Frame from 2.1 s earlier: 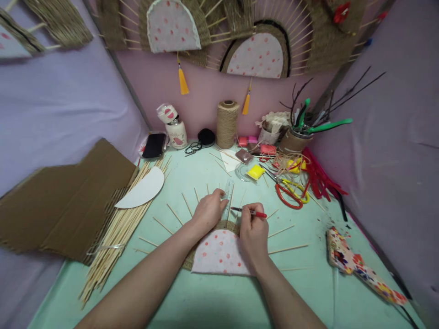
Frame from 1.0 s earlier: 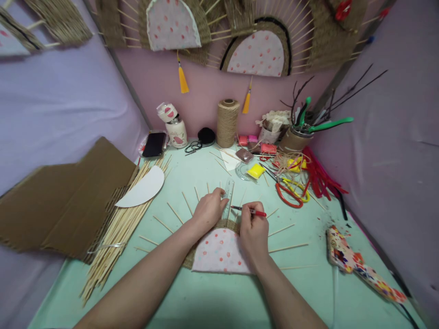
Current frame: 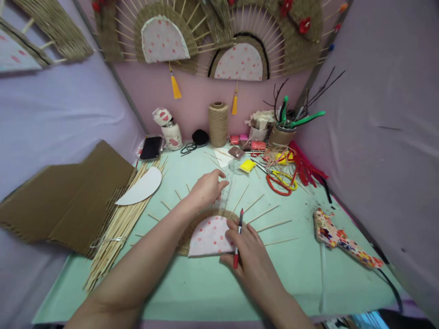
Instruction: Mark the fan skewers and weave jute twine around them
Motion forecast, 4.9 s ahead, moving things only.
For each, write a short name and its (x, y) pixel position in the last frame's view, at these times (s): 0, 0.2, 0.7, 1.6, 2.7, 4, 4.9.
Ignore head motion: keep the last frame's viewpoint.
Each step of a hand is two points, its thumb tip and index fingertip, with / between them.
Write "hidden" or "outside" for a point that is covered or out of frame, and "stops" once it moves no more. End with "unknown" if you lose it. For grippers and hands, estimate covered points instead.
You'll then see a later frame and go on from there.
red pen: (239, 239) (239, 234) (248, 209) (243, 210) (244, 210) stops
left hand: (227, 181)/(225, 178) (221, 181)/(219, 180) (224, 187)/(223, 185) (226, 188)/(225, 186) stops
right hand: (225, 255)/(225, 239) (228, 247)/(225, 232) (241, 203)/(235, 202) (236, 208)/(231, 204) (240, 206)/(234, 203) stops

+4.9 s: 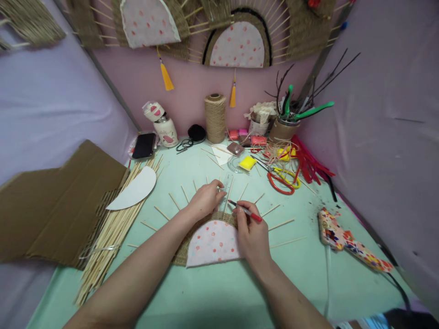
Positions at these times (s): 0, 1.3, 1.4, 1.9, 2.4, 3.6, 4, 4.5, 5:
red pen: (245, 210) (245, 210) (245, 211) (245, 211) (245, 211) (253, 245) (246, 234) (261, 221) (259, 222)
clear plastic ruler: (225, 193) (225, 193) (224, 193) (225, 194) (225, 194) (206, 178) (224, 194) (232, 199) (232, 199)
left hand: (226, 191)/(225, 189) (226, 191)/(225, 189) (226, 191)/(225, 189) (226, 191)/(224, 189) (226, 191)/(225, 189) (208, 167)/(206, 165) (228, 185)/(227, 182) (235, 192)/(233, 188) (234, 193)/(232, 189)
right hand: (241, 208)/(236, 206) (241, 207)/(237, 206) (240, 207)/(237, 206) (241, 208)/(237, 206) (240, 207)/(237, 206) (245, 244)/(240, 230) (241, 234)/(235, 222) (253, 217)/(248, 213) (251, 218)/(246, 214)

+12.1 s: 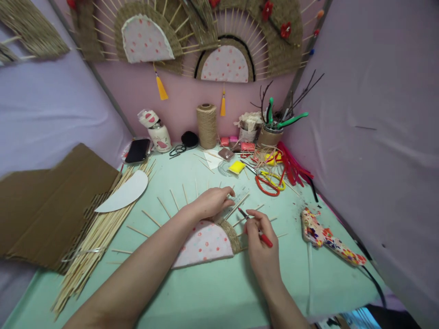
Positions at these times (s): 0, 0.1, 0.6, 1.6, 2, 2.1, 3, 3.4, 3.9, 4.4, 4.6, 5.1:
red pen: (255, 228) (254, 227) (252, 227) (251, 227) (251, 227) (251, 226) (251, 227) (251, 227) (252, 228) (264, 244) (239, 260) (231, 247)
clear plastic ruler: (234, 204) (234, 204) (234, 204) (234, 204) (235, 204) (234, 203) (234, 203) (234, 203) (235, 203) (228, 197) (220, 195) (232, 200)
left hand: (235, 202)/(234, 197) (235, 202)/(235, 197) (235, 203)/(234, 197) (234, 202)/(234, 197) (234, 202)/(234, 197) (234, 202)/(234, 197) (234, 202)/(234, 197) (234, 202)/(234, 197) (234, 203)/(234, 197) (233, 190)/(232, 186) (230, 183)/(228, 179) (235, 195)/(233, 192)
right hand: (250, 219)/(246, 216) (248, 219)/(246, 219) (246, 218)/(244, 222) (246, 218)/(244, 222) (246, 218)/(244, 222) (246, 218)/(244, 222) (246, 218)/(244, 222) (246, 219)/(244, 222) (246, 219)/(244, 222) (255, 239)/(254, 228) (226, 265)/(223, 246) (228, 250)/(216, 237)

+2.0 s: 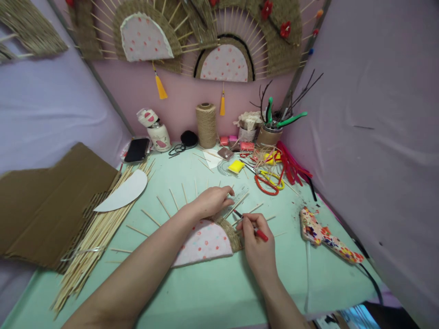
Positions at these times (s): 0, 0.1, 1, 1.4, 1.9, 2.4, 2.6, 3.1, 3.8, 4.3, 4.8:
red pen: (250, 226) (250, 225) (250, 225) (250, 225) (251, 226) (263, 242) (239, 258) (230, 246) (258, 238) (257, 237) (263, 229)
clear plastic ruler: (234, 203) (233, 202) (234, 202) (233, 202) (234, 202) (228, 196) (219, 194) (231, 199) (231, 201) (235, 202) (235, 201)
left hand: (234, 201)/(233, 196) (233, 201)/(233, 196) (233, 201)/(233, 196) (233, 201)/(233, 196) (233, 202)/(233, 196) (232, 189)/(231, 185) (229, 182)/(227, 178) (234, 194)/(232, 191) (236, 197)/(235, 191) stops
right hand: (245, 217)/(243, 221) (245, 217)/(243, 221) (245, 217)/(243, 221) (245, 217)/(243, 221) (246, 218)/(243, 221) (254, 238)/(253, 227) (226, 263)/(222, 245) (227, 248)/(215, 236) (246, 237)/(241, 226) (247, 235)/(241, 226) (257, 222)/(250, 215)

